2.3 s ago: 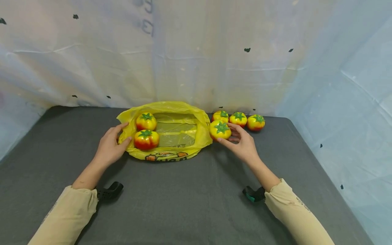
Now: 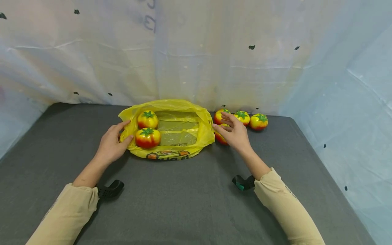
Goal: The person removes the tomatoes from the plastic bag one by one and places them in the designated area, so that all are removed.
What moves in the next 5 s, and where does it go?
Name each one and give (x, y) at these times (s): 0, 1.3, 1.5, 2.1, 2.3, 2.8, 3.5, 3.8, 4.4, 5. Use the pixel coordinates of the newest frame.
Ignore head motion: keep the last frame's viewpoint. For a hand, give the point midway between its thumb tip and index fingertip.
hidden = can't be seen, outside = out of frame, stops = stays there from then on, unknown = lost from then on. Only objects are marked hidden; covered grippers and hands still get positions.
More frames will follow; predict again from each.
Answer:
yellow-red tomato: (148, 138) (148, 138) (148, 138) (147, 139) (147, 138) (148, 139) (159, 136) (169, 134) (186, 132) (201, 128)
right hand: (215, 119) (166, 127) (161, 130) (150, 135) (149, 137) (150, 138) (162, 136) (172, 134) (189, 132) (205, 128)

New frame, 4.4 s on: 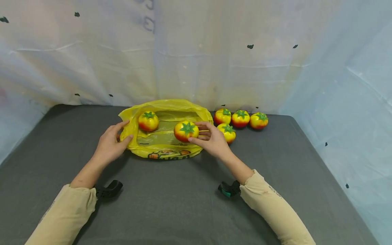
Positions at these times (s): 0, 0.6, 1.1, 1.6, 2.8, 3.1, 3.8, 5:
yellow-red tomato: (186, 131) (201, 128) (213, 125) (228, 123) (246, 129) (246, 132) (243, 135) (243, 136)
right hand: (189, 132) (205, 128) (217, 126) (233, 124) (251, 130) (250, 133) (250, 132) (218, 114)

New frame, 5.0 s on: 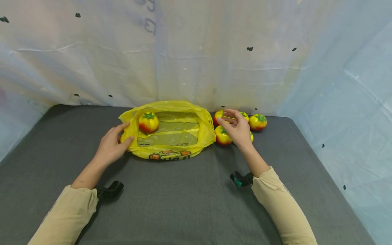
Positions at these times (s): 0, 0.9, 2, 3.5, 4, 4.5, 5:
yellow-red tomato: (148, 122) (148, 122) (148, 122) (147, 124) (148, 127) (154, 130) (164, 132)
right hand: (219, 115) (188, 119) (158, 120) (146, 123) (148, 127) (154, 130) (164, 132)

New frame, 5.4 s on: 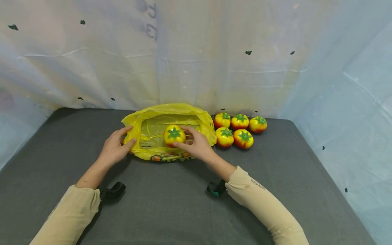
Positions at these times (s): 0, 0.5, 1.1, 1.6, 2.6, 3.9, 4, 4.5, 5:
yellow-red tomato: (175, 135) (186, 135) (202, 130) (214, 128) (239, 126) (265, 131) (265, 132) (264, 137) (262, 138)
right hand: (175, 136) (186, 135) (203, 130) (216, 129) (241, 127) (268, 131) (268, 132) (266, 136) (264, 138)

